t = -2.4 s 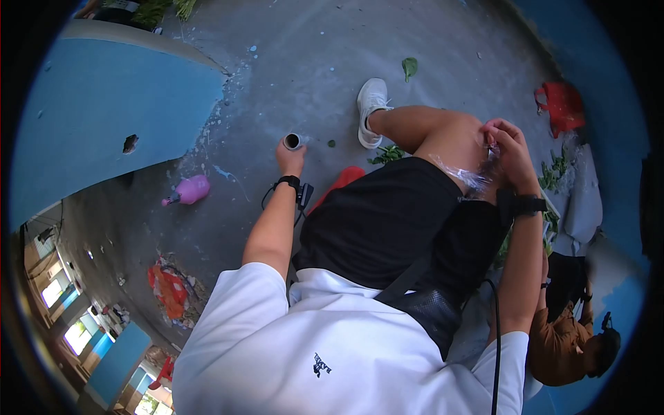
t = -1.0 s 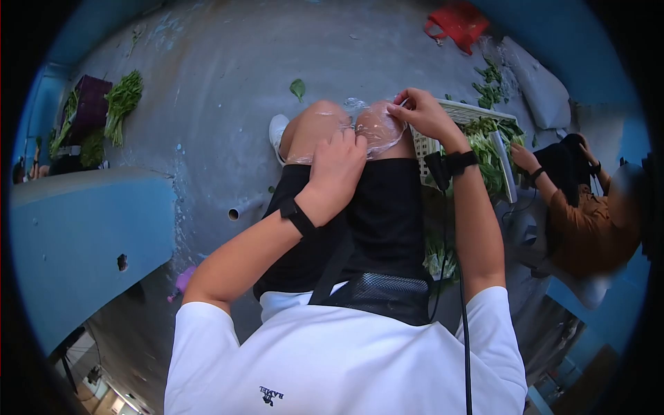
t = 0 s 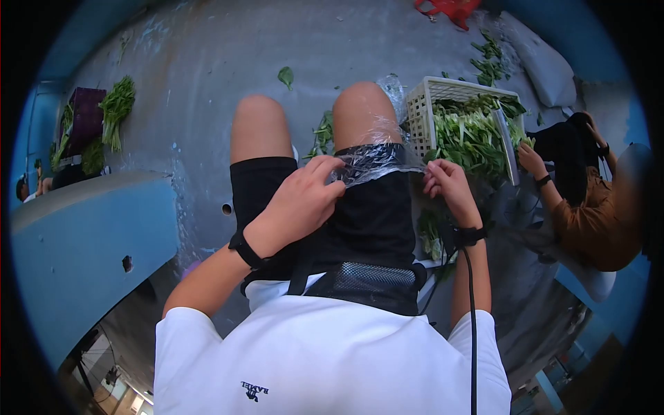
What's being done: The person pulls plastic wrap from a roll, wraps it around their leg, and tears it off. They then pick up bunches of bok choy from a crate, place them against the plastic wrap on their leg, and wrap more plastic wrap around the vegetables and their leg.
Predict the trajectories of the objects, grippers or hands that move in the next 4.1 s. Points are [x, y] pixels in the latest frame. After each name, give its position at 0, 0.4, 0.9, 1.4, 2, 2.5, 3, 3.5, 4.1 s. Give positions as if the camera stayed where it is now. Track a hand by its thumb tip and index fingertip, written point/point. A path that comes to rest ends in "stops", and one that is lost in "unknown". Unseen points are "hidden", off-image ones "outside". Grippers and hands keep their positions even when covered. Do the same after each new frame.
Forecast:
sheet of clear plastic wrap: [373, 161] [366, 161] [361, 119] [366, 125] [359, 125] [367, 129] [361, 110] [364, 122] [359, 121]
left hand: [332, 196]/[334, 188] [340, 163]/[327, 158] [335, 127]/[330, 126] [329, 137]/[321, 145] [312, 112]/[310, 117] [325, 110]/[341, 131] [304, 98]/[316, 101] [306, 102]/[318, 110] [308, 106]/[318, 114]
right hand: [428, 164]/[424, 169] [391, 128]/[395, 120] [396, 90]/[400, 97] [413, 92]/[413, 99] [410, 95]/[412, 103] [407, 95]/[402, 115] [416, 91]/[406, 104] [415, 110]/[410, 127] [392, 91]/[395, 106]

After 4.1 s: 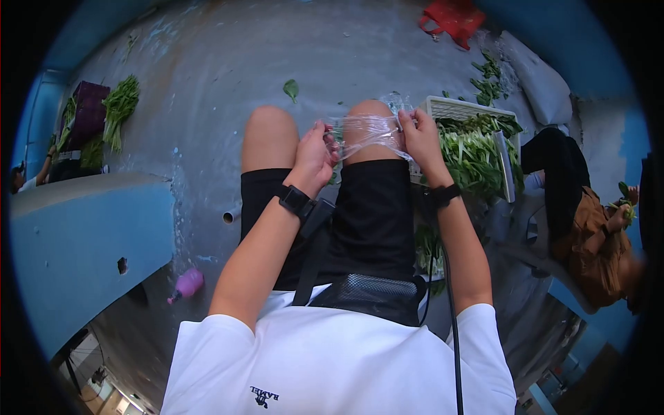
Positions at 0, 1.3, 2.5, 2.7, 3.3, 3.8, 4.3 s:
left hand: [317, 121]/[326, 129] [338, 136]/[336, 132] [354, 166]/[339, 157] [353, 169]/[338, 159] [328, 151]/[333, 159] [337, 129]/[324, 105] [385, 167]/[348, 121]
right hand: [399, 111]/[400, 125] [399, 162]/[399, 157] [404, 117]/[403, 128] [406, 115]/[408, 125] [406, 128]/[400, 137] [433, 121]/[440, 114] [396, 174]/[410, 140]

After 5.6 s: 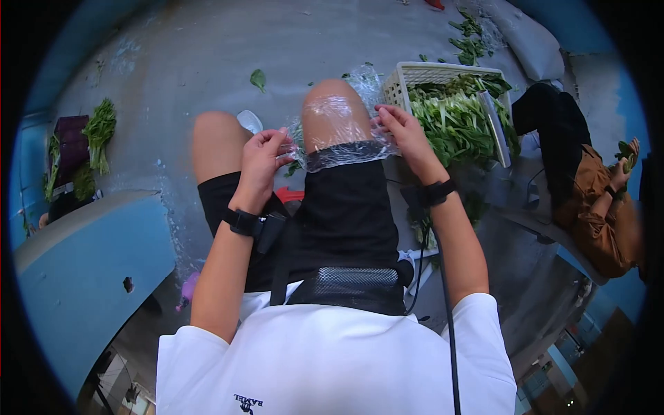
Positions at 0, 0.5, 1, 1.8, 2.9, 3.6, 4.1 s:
sheet of clear plastic wrap: [336, 133] [294, 137] [281, 139] [282, 138] [304, 136] [285, 137] [285, 137]
left hand: [285, 129]/[284, 134] [248, 132]/[239, 122] [238, 144]/[230, 134] [279, 177]/[264, 132] [278, 156]/[255, 102] [209, 151]/[200, 130] [197, 154]/[188, 130]
right hand: [379, 112]/[374, 109] [345, 141]/[351, 99] [328, 149]/[324, 103] [329, 184]/[311, 150] [338, 152]/[348, 113] [448, 109]/[455, 109] [444, 121]/[447, 108]

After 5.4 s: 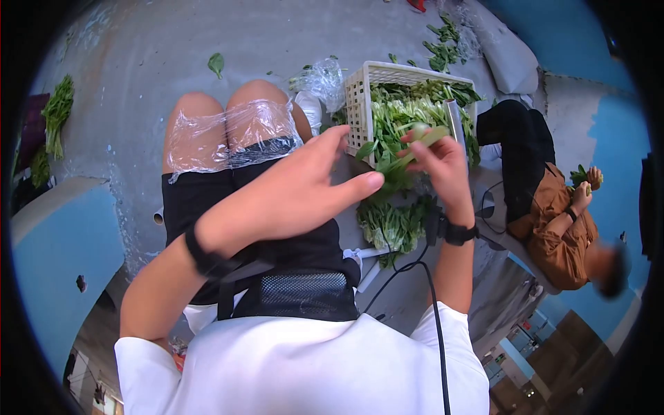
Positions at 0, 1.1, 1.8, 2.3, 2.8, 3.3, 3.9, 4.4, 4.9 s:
bunch of bok choy: [407, 158] [320, 177] [317, 192] [312, 180] [314, 175] [309, 192] [289, 210] [177, 196] [175, 240]
handful of bok choy stalks: hidden hidden hidden hidden hidden [437, 131] [382, 196] [258, 237] [203, 298]
left hand: [371, 181]/[345, 136] [327, 144]/[344, 148] [325, 160]/[338, 165] [319, 153]/[331, 157] [324, 147]/[335, 151] [318, 166]/[332, 170] [282, 167]/[317, 156] [160, 153]/[178, 143] [140, 179]/[177, 175]
right hand: [414, 143]/[409, 133] [398, 120]/[404, 112] [410, 120]/[414, 113] [398, 120]/[405, 113] [397, 119]/[405, 112] [427, 113]/[432, 105] [406, 157]/[392, 121] [247, 215]/[247, 140] [168, 285]/[165, 195]

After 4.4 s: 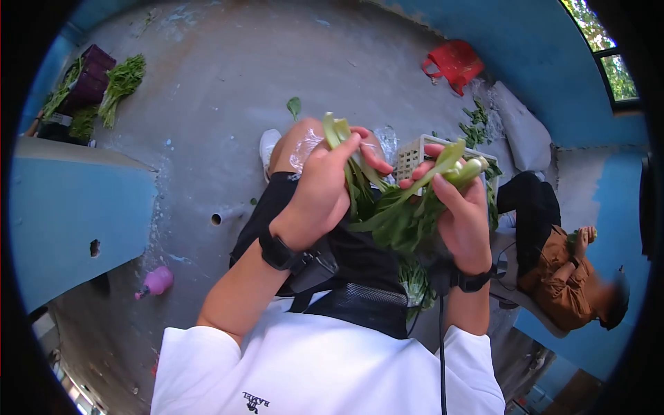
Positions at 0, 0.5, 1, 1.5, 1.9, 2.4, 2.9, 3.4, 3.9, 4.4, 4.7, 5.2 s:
bunch of bok choy: [353, 171] [329, 205] [334, 221] [333, 219] [337, 214] [347, 216] [352, 212] [351, 220] [357, 214] [364, 217] [376, 206] [384, 202]
handful of bok choy stalks: [425, 197] [398, 220] [380, 211] [386, 213] [399, 204] [378, 202] [368, 192] [395, 174] [370, 203] hidden hidden hidden
left hand: [360, 138]/[370, 138] [326, 148]/[352, 159] [350, 185]/[356, 175] [342, 177]/[354, 175] [346, 175]/[356, 176] [354, 175]/[364, 170] [347, 176]/[366, 168] [345, 169]/[363, 178] [354, 180]/[367, 174] [379, 192]/[378, 187] [371, 178]/[385, 183] [398, 190]/[390, 186]
right hand: [438, 176]/[428, 149] [404, 192]/[385, 157] [372, 192]/[371, 169] [374, 193]/[379, 173] [397, 181]/[404, 162] [368, 185]/[375, 161] [370, 195]/[368, 167] [393, 170]/[394, 154] [366, 204]/[374, 185] [444, 189]/[439, 189] [445, 198]/[449, 196] [440, 193]/[441, 192]

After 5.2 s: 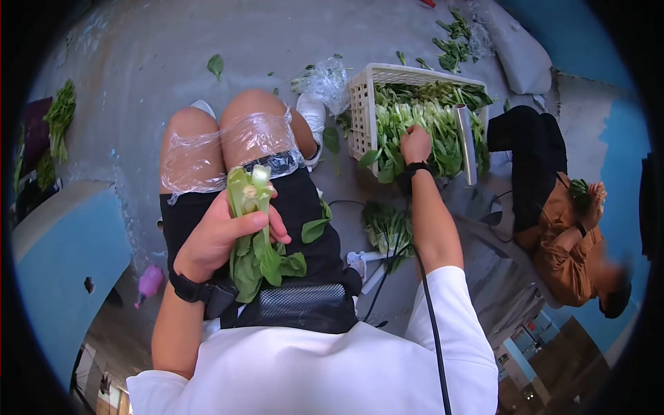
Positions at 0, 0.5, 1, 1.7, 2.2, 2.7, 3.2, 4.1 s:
bunch of bok choy: [254, 230] [252, 245] [238, 275] [221, 274] [208, 262] [210, 268] [222, 268] [311, 275]
left hand: [267, 215]/[275, 190] [256, 227]/[277, 208] [238, 253]/[270, 219] [212, 249]/[226, 223] [204, 245]/[208, 225] [197, 248]/[211, 218] [232, 257]/[232, 222] [234, 201]/[227, 187]
right hand: [406, 135]/[409, 133] [430, 136]/[433, 130] [445, 141]/[446, 134] [231, 257]/[229, 237] [228, 244]/[232, 232] [215, 247]/[223, 233] [196, 239]/[206, 187] [306, 218]/[300, 178]

